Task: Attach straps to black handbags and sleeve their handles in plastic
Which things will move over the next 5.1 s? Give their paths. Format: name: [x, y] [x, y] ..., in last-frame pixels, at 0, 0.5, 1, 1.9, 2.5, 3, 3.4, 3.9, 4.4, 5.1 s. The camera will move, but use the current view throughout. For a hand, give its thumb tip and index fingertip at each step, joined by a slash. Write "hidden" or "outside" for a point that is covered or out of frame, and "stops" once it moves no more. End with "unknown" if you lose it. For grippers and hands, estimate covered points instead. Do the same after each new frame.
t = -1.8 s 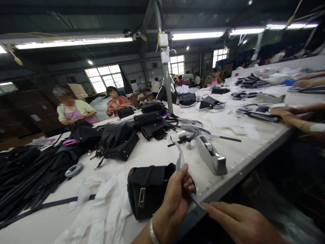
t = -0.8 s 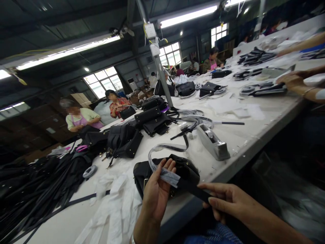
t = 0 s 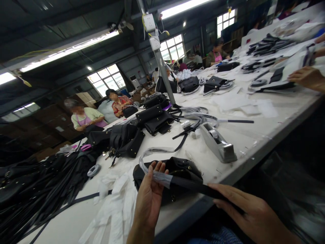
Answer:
black strap in clear plastic sleeve: [143, 156] [147, 161] [147, 161] [136, 163] [124, 168] [78, 186] [94, 223] outside [76, 237] [120, 216]
left hand: [152, 169]/[154, 163] [158, 170]/[157, 162] [158, 171]/[157, 163] [145, 174]/[146, 168] [129, 159]/[130, 155] [86, 180]/[94, 167] [104, 210]/[111, 197] outside/[48, 238] [90, 224]/[101, 216] [132, 199]/[133, 205]
right hand: [217, 202]/[207, 188] [215, 188]/[220, 214] [215, 189]/[217, 212] [185, 204]/[178, 196] [162, 201]/[170, 211] [167, 192]/[171, 196] [151, 208]/[152, 207] [154, 222]/[152, 213] [126, 223]/[131, 218] [159, 190]/[164, 193]

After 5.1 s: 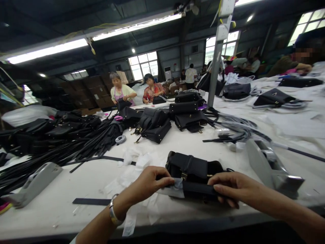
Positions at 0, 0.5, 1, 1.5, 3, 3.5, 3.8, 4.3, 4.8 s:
black handbag with gold clasp: [196, 173] [196, 173] [196, 173] [196, 173] [196, 173] [196, 173] [196, 173] [204, 191] [203, 191]
black strap in clear plastic sleeve: [160, 190] [171, 179] [189, 171] [193, 171] [185, 184] [185, 188] [184, 189] [178, 190] [183, 194]
left hand: [175, 181]/[172, 186] [185, 181]/[182, 177] [210, 181]/[209, 171] [213, 178]/[212, 171] [225, 172]/[225, 175] [236, 174]/[225, 181] [235, 176]/[224, 183] [229, 179]/[215, 183] [233, 183]/[219, 187]
right hand: [209, 187]/[206, 191] [229, 183]/[221, 179] [246, 187]/[235, 178] [255, 189]/[244, 180] [240, 178]/[227, 168] [237, 187]/[228, 180] [236, 192]/[226, 184] [226, 185]/[226, 179] [224, 186]/[223, 178]

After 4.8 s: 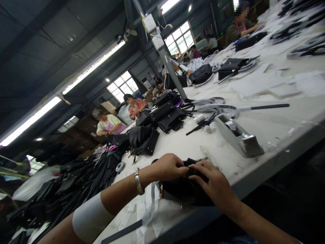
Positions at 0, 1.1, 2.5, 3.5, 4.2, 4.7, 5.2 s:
black strap in clear plastic sleeve: [153, 200] [157, 204] [169, 205] [185, 186] [187, 186] [189, 186] [202, 183]
left hand: [188, 171]/[183, 179] [189, 174]/[185, 186] [185, 182]/[183, 186] [190, 192]/[189, 181] [190, 194]/[190, 184] [193, 191]/[191, 183] [189, 189]/[188, 182]
right hand: [193, 175]/[189, 168] [194, 182]/[187, 173] [191, 185]/[186, 175] [196, 186]/[189, 182] [193, 186]/[192, 185] [195, 184]/[196, 186] [237, 177]/[237, 181]

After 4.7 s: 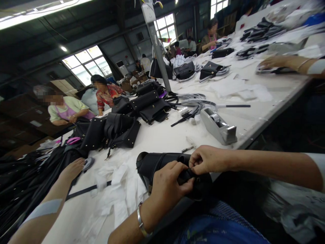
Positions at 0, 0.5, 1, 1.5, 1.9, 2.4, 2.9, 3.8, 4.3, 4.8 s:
black handbag with gold clasp: [173, 174] [177, 174] [180, 174] [184, 179] [185, 180] [188, 179] [186, 178] [178, 164] [178, 168] [178, 172]
black strap in clear plastic sleeve: [186, 175] [195, 171] [190, 170] [166, 211] [160, 218] [167, 216] [169, 218] [190, 176] [190, 178] [191, 181]
left hand: [190, 180]/[187, 172] [185, 178]/[184, 171] [186, 176]/[184, 169] [189, 178]/[185, 175] [195, 181]/[186, 179] [197, 179]/[188, 179] [194, 180]/[185, 177] unknown
right hand: [195, 172]/[194, 174] [223, 162]/[222, 165] [201, 168]/[198, 166] [195, 175]/[193, 177] [198, 178]/[194, 179] [199, 176]/[192, 175] [197, 177]/[195, 178] [197, 182]/[194, 179] unknown

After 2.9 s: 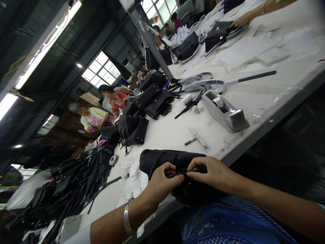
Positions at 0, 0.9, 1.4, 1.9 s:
black handbag with gold clasp: [178, 175] [170, 161] [171, 165] [172, 169]
black strap in clear plastic sleeve: [157, 210] [183, 172] [184, 174] [184, 176]

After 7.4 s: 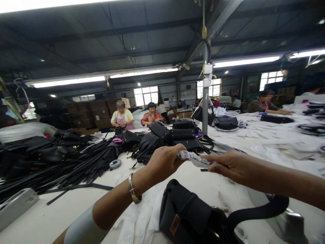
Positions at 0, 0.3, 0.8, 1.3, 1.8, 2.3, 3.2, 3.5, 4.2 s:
black handbag with gold clasp: [193, 217] [193, 217] [193, 217] [193, 217] [193, 217] [190, 238] [191, 238] [195, 236] [192, 221]
black strap in clear plastic sleeve: [208, 163] [220, 164] [220, 159] [222, 158] [220, 166] [249, 212] [261, 221] [259, 232] [256, 216]
left hand: [185, 158]/[185, 156] [179, 165]/[184, 158] [175, 154]/[177, 151] [154, 141]/[156, 139] [160, 123]/[161, 120] [171, 187]/[176, 186] [171, 172]/[172, 167] [177, 176]/[173, 156] [179, 199]/[178, 166]
right hand: [207, 165]/[198, 158] [218, 166]/[212, 164] [202, 155]/[195, 146] [202, 150]/[212, 160] [196, 128]/[189, 133] [182, 203]/[179, 211] [203, 207]/[204, 223] [189, 185]/[190, 196] [181, 185]/[185, 192]

